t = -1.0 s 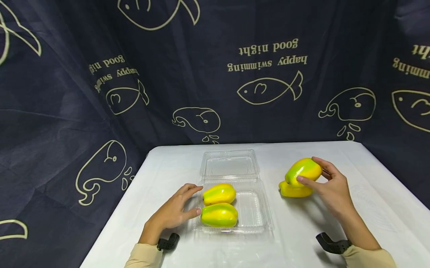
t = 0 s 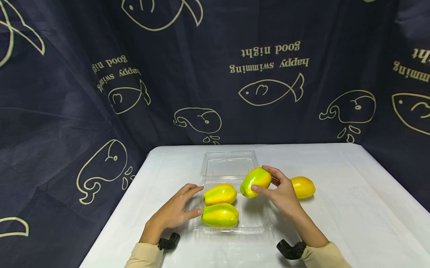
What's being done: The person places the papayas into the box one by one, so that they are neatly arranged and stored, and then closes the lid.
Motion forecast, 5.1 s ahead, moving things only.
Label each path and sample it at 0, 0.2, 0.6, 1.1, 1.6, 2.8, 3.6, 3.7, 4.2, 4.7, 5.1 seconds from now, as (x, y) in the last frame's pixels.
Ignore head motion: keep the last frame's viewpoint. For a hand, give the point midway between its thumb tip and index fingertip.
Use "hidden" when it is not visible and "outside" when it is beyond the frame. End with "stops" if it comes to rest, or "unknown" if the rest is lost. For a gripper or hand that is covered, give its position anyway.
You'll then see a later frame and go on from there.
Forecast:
green-yellow papaya: (256, 182) (251, 186) (247, 188) (243, 191) (246, 192) (248, 190) (248, 190) (248, 190) (247, 193) stops
right hand: (259, 177) (252, 181) (248, 182) (242, 185) (243, 188) (244, 191) (246, 188) (245, 188) (244, 191) (247, 189) (253, 185)

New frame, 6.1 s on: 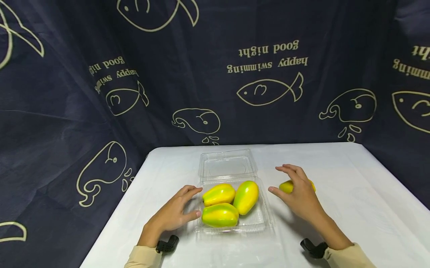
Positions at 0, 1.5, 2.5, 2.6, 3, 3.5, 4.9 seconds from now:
yellow papaya: (291, 187) (295, 188) (294, 187) (294, 187) (293, 187) (292, 184) (266, 190)
right hand: (274, 180) (290, 188) (293, 188) (293, 188) (292, 188) (290, 184) (264, 190)

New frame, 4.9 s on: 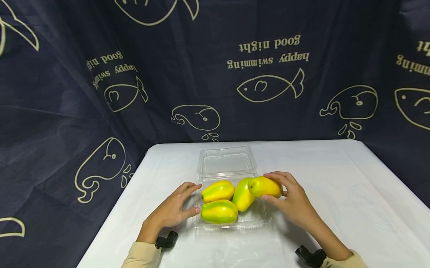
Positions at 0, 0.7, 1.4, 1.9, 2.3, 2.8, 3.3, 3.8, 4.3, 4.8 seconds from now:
yellow papaya: (265, 188) (250, 200) (247, 207) stops
right hand: (264, 188) (248, 200) (243, 207) (243, 207) (252, 191) (253, 183) (254, 176) (255, 170) stops

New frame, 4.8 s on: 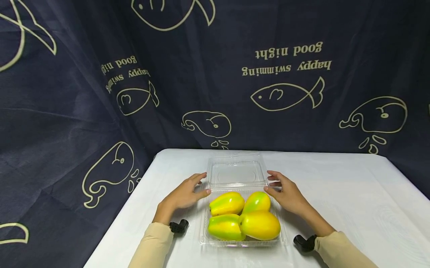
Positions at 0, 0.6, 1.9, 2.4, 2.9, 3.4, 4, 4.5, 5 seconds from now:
clear plastic box with hinged lid: (236, 172) (236, 172) (237, 161) (237, 164) (239, 173) (240, 174) (241, 193) (242, 201) (243, 202)
left hand: (209, 183) (209, 184) (208, 188) (207, 192) (206, 196) (205, 204) (203, 213) stops
right hand: (267, 181) (267, 184) (271, 187) (272, 189) (273, 192) (275, 196) (278, 203) (283, 210) (292, 211)

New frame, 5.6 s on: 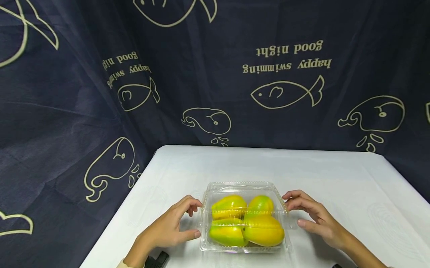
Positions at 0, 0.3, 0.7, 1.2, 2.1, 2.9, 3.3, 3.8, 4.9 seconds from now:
clear plastic box with hinged lid: (244, 204) (243, 208) (244, 212) (244, 213) stops
left hand: (202, 221) (200, 225) (201, 229) (202, 230) (205, 234) (206, 232) stops
right hand: (296, 218) (296, 224) (294, 230) (291, 233) (291, 237) (289, 243) stops

